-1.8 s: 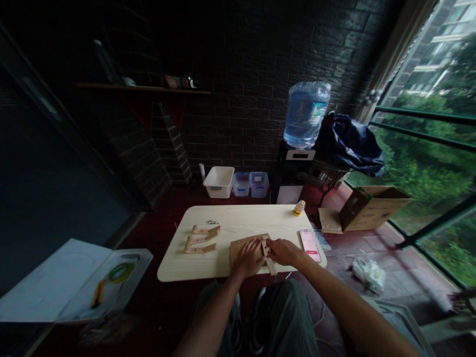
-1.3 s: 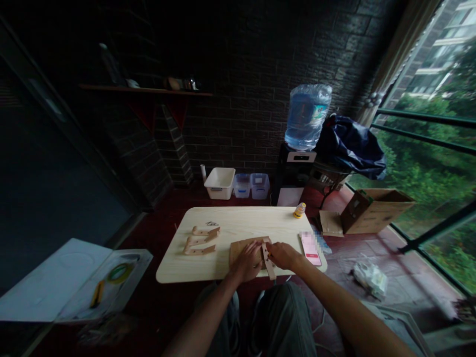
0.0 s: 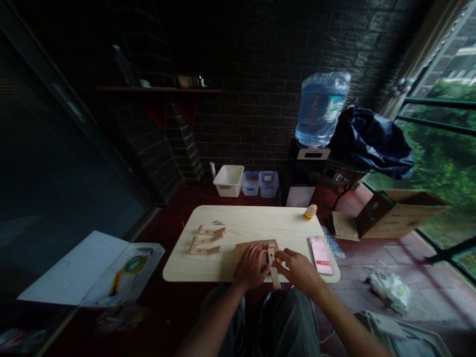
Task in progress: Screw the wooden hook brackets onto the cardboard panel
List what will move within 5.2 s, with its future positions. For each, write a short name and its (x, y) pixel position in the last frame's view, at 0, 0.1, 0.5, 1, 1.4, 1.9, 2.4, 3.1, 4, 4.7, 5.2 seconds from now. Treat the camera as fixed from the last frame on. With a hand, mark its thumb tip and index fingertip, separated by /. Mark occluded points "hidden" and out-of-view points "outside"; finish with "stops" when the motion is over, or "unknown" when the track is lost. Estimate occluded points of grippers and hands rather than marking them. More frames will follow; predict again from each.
left hand: (269, 265)/(271, 251) (269, 263)/(270, 249) (266, 260)/(269, 249) (266, 261)/(269, 256) (268, 264)/(270, 263) (265, 271)/(269, 256) (268, 268)/(270, 251) stops
right hand: (276, 264)/(275, 260) (277, 267)/(273, 261) (278, 276)/(275, 267) (280, 272)/(277, 263) (277, 259)/(275, 256) stops

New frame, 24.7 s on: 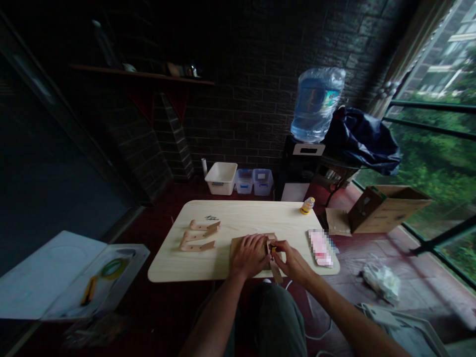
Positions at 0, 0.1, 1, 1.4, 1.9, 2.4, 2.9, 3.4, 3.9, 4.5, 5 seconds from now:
right hand: (275, 257)/(272, 246) (275, 256)/(273, 247) (277, 258)/(273, 246) (276, 257)/(271, 247) (276, 257)/(271, 244) (275, 255)/(270, 243) (275, 252)/(266, 242) stops

